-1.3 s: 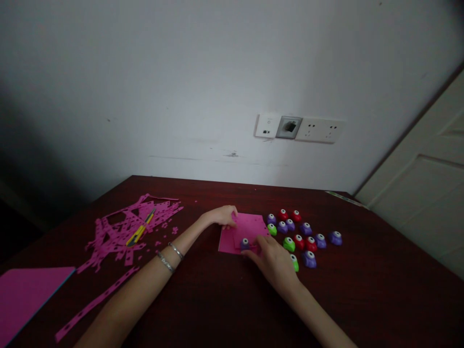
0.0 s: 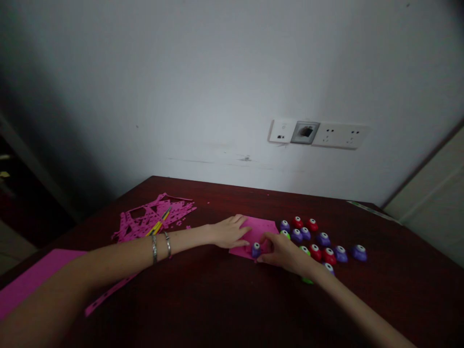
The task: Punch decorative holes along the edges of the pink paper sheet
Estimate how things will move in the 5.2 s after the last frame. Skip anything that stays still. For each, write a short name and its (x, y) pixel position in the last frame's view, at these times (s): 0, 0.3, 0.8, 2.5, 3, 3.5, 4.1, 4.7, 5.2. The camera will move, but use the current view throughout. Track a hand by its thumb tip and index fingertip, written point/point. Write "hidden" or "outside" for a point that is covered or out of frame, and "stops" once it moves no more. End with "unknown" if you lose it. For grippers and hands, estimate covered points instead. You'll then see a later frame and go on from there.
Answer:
purple craft punch: (257, 249) (257, 250) (256, 250) (254, 249) (255, 248) (254, 249) (254, 246) (252, 253) (316, 240)
left hand: (249, 245)/(252, 229) (247, 245)/(254, 230) (250, 228)/(246, 231) (262, 249)/(246, 254) (262, 245)/(247, 253) (258, 249)/(243, 245) (246, 234)/(244, 233) (249, 238)/(243, 232) (249, 238)/(243, 232)
right hand: (259, 260)/(263, 250) (259, 259)/(262, 252) (256, 240)/(270, 252) unknown

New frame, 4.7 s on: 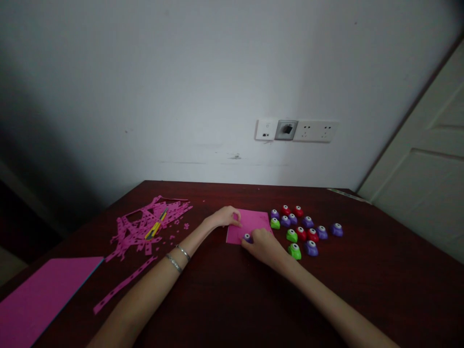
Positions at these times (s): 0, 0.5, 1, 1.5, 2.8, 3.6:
purple craft punch: (247, 239) (300, 220) (328, 244) (322, 245) hidden hidden
bunch of colorful craft punches: (297, 228) (297, 228) (297, 228) (297, 228) (295, 223) (261, 195)
left hand: (244, 227)/(238, 223) (244, 227)/(238, 223) (244, 227)/(238, 223) (242, 226)/(236, 223) (292, 243)/(281, 205) (256, 205)/(257, 184)
right hand: (244, 238)/(252, 246) (291, 219)/(302, 232) (317, 239)/(333, 249) (318, 238)/(335, 252) (296, 236)/(308, 209) (260, 204)/(268, 185)

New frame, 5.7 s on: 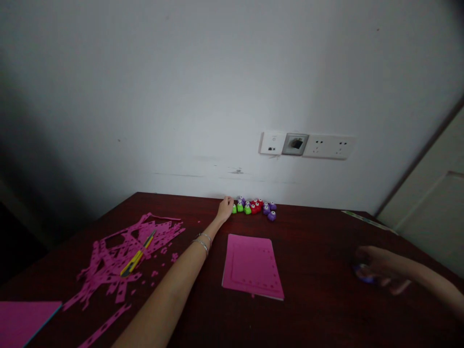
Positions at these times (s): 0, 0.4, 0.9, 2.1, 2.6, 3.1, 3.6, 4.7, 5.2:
small pink paper with punched edges: (254, 267) (254, 267) (254, 267) (254, 267) (254, 265) (254, 265) (255, 243) (253, 249) (255, 259)
purple craft punch: (354, 264) (319, 232) (281, 212) (285, 217) stops
left hand: (232, 199)/(233, 199) (231, 199)/(233, 202) (229, 199)/(232, 203) (227, 209)/(231, 208) (238, 255)/(239, 246) (239, 254)/(239, 249) (240, 226)/(239, 224) (240, 230)/(238, 228) (243, 238)/(241, 236)

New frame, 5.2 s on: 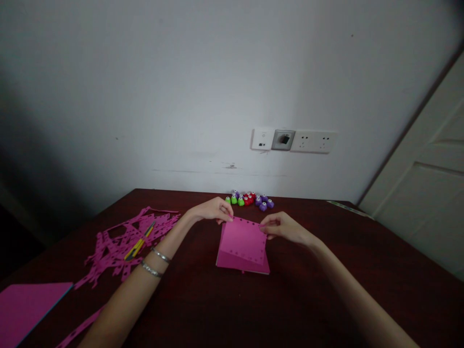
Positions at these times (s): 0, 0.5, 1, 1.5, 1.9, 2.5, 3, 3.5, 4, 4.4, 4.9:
small pink paper with punched edges: (244, 240) (244, 241) (245, 239) (244, 240) (244, 241) (244, 238) (242, 215) stops
left hand: (233, 222)/(232, 220) (233, 223)/(232, 222) (233, 223)/(231, 222) (233, 223)/(232, 222) (233, 223)/(231, 222) (232, 220)/(231, 219) (227, 205)/(226, 204) stops
right hand: (260, 229)/(260, 230) (260, 231)/(266, 228) (262, 225)/(260, 219) (262, 225)/(260, 219) (265, 222)/(262, 234) (266, 213)/(262, 216) (261, 235)/(254, 226) (252, 229)/(252, 234) (251, 236)/(250, 233) (247, 232)/(245, 236) (248, 232)/(248, 238)

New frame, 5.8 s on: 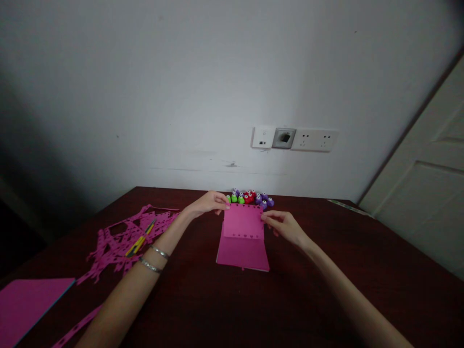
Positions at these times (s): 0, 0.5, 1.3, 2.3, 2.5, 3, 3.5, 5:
small pink paper with punched edges: (244, 221) (243, 222) (251, 219) (265, 215) (266, 216) (264, 216) (265, 217) (267, 214)
left hand: (230, 208)/(230, 208) (230, 209)/(230, 209) (230, 204)/(227, 208) (228, 233)/(229, 221) (228, 234)/(228, 226) (226, 231)/(228, 226) (228, 228)/(231, 225) unknown
right hand: (262, 217)/(260, 220) (266, 217)/(267, 219) (265, 220)/(267, 224) (276, 223)/(278, 224) stops

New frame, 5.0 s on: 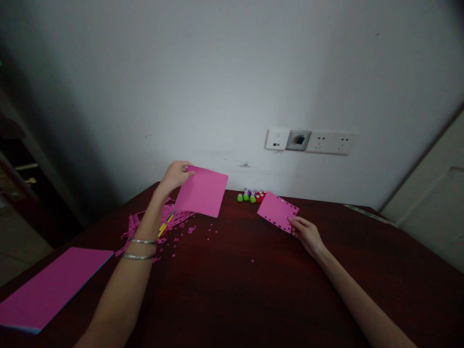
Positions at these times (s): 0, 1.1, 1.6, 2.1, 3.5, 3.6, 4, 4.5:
small pink paper with punched edges: (278, 212) (266, 216) (265, 219) (285, 207) (264, 239) stops
larger plain pink paper: hidden (257, 210) (261, 213) (289, 201) (261, 237) (262, 240) stops
right hand: (289, 220)/(290, 223) (279, 213)/(283, 213) (273, 221)/(273, 218) (292, 207)/(294, 204) (270, 235)/(279, 238) (272, 234)/(282, 240) (281, 239)/(282, 242) (277, 234)/(277, 238)

